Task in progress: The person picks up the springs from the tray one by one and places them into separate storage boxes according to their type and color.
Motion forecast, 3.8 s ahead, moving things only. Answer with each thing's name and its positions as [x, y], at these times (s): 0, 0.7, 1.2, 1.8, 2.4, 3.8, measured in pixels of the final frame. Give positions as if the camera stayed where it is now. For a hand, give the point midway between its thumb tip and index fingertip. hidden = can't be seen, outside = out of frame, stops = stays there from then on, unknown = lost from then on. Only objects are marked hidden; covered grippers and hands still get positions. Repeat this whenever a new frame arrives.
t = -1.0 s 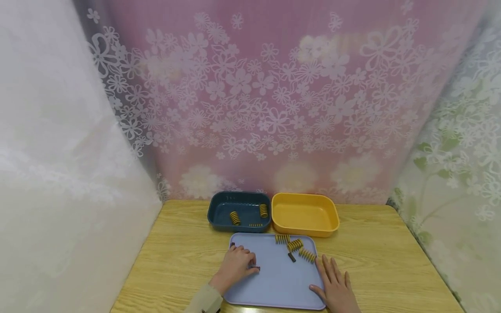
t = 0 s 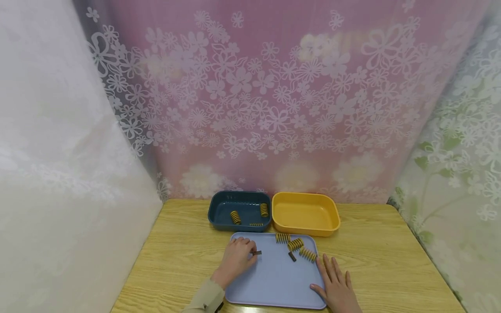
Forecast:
small brown spring: [258, 253] [268, 226] [278, 215] [282, 216] [284, 221] [282, 223]
left hand: [260, 252] [272, 228] [282, 213] [286, 213] [288, 215] [289, 210]

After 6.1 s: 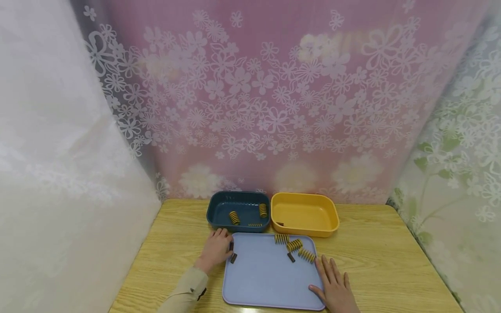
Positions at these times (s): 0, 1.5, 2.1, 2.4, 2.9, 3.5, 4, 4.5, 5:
small brown spring: [232, 246] [275, 214] [288, 213] [287, 218] stops
left hand: [237, 247] [281, 214] [293, 214] [292, 219] [293, 211] [288, 214] [275, 225] [256, 240] [243, 250]

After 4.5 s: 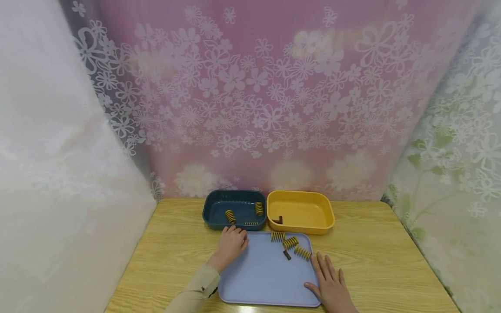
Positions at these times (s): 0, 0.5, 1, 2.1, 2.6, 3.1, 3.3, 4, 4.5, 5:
small brown spring: hidden hidden [229, 252] [252, 236] [275, 221] [290, 206] [290, 205] [290, 211] [309, 217] [309, 217]
left hand: [252, 239] [238, 250] [235, 256] [258, 239] [279, 224] [293, 213] [293, 215] [290, 220] [294, 208] [288, 217]

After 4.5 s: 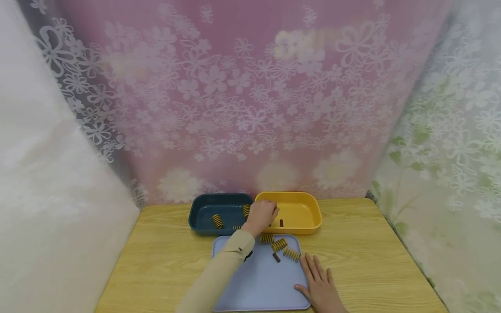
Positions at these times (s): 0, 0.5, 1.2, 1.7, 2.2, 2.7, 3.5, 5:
large yellow spring: [266, 238] [266, 238] [266, 238] [269, 238] [269, 239] [261, 228] [238, 209] hidden
left hand: [282, 209] [276, 219] [272, 234] [271, 238] [271, 239] [264, 227] [242, 212] [253, 209]

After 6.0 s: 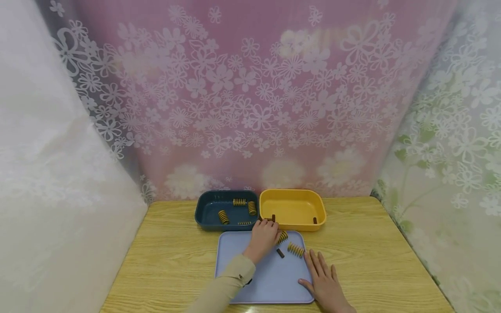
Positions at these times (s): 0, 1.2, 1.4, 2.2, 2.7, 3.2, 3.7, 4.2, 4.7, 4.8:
large yellow spring: [282, 237] [279, 231] [276, 227] [244, 206] [243, 208] [243, 212] stops
left hand: [283, 229] [282, 230] [279, 226] [248, 206] [246, 212] [246, 216] [255, 207] [268, 214] [294, 231] [299, 236]

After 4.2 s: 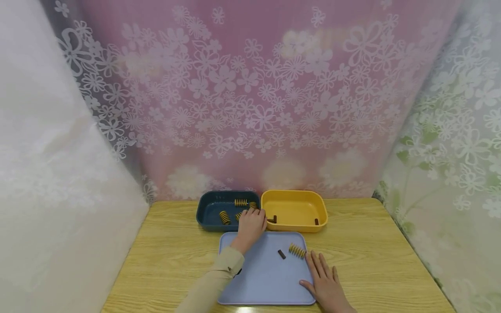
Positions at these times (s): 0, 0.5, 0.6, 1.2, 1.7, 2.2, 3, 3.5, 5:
large yellow spring: [297, 251] [297, 251] [297, 251] [299, 251] [298, 250] [293, 241] [277, 229] [252, 214] [238, 206]
left hand: [270, 214] [295, 231] [300, 237] [302, 249] [301, 248] [297, 241] [281, 229] [256, 215] [241, 208]

